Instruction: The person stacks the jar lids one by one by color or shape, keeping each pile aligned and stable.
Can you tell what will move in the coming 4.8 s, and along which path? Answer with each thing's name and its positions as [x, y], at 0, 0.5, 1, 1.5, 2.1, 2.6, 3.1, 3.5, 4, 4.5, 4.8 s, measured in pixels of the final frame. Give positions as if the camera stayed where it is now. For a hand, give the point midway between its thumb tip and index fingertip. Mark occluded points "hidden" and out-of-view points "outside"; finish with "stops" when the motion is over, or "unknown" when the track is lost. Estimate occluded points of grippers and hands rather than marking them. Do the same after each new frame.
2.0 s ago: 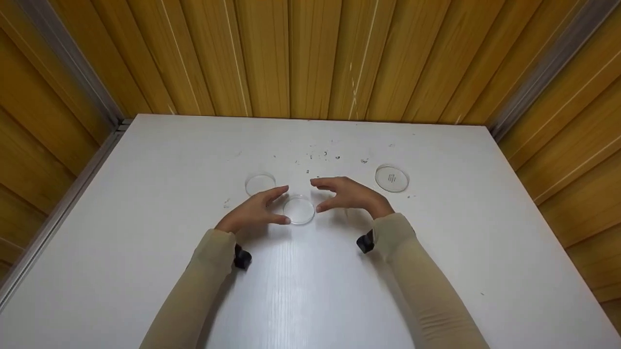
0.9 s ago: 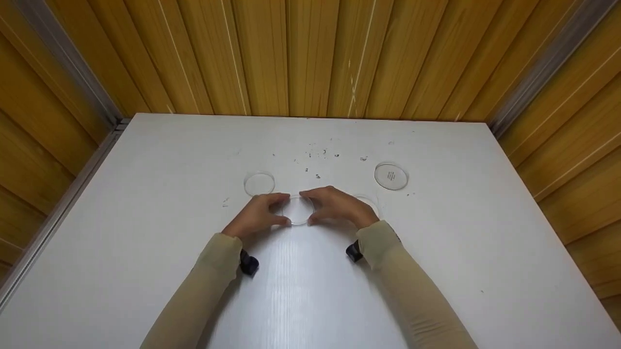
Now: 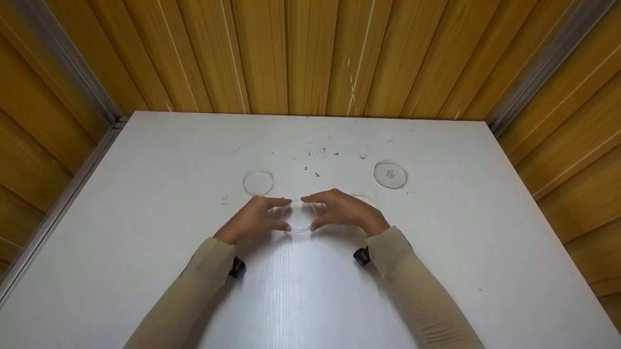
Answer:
clear round lid: [300, 216] [302, 228] [302, 238] [299, 242] stops
left hand: [297, 219] [297, 231] [295, 244] [293, 249] [290, 234] [267, 195] [258, 184] [257, 184] [259, 185] [263, 184] [267, 184]
right hand: [311, 218] [313, 231] [311, 243] [309, 249] [309, 238] [303, 203] [295, 186] [292, 179] [280, 183] stops

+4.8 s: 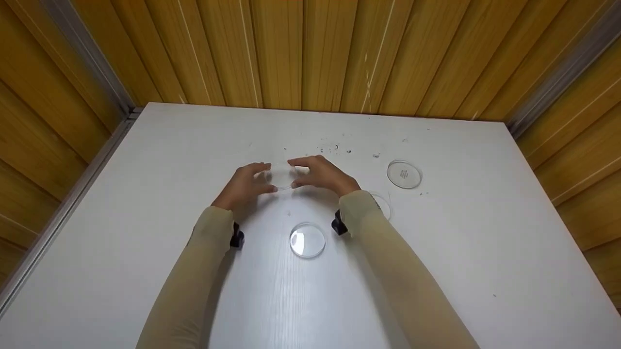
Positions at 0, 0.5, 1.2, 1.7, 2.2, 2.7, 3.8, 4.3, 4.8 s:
clear round lid: [281, 178] [288, 177] [297, 192] [304, 209] [307, 225] [308, 234] stops
left hand: [279, 180] [285, 181] [295, 196] [302, 213] [305, 229] [304, 239] [305, 242] [305, 242] [309, 225]
right hand: [294, 177] [301, 179] [313, 194] [319, 211] [322, 229] [321, 237] [321, 241] [321, 241] [325, 233]

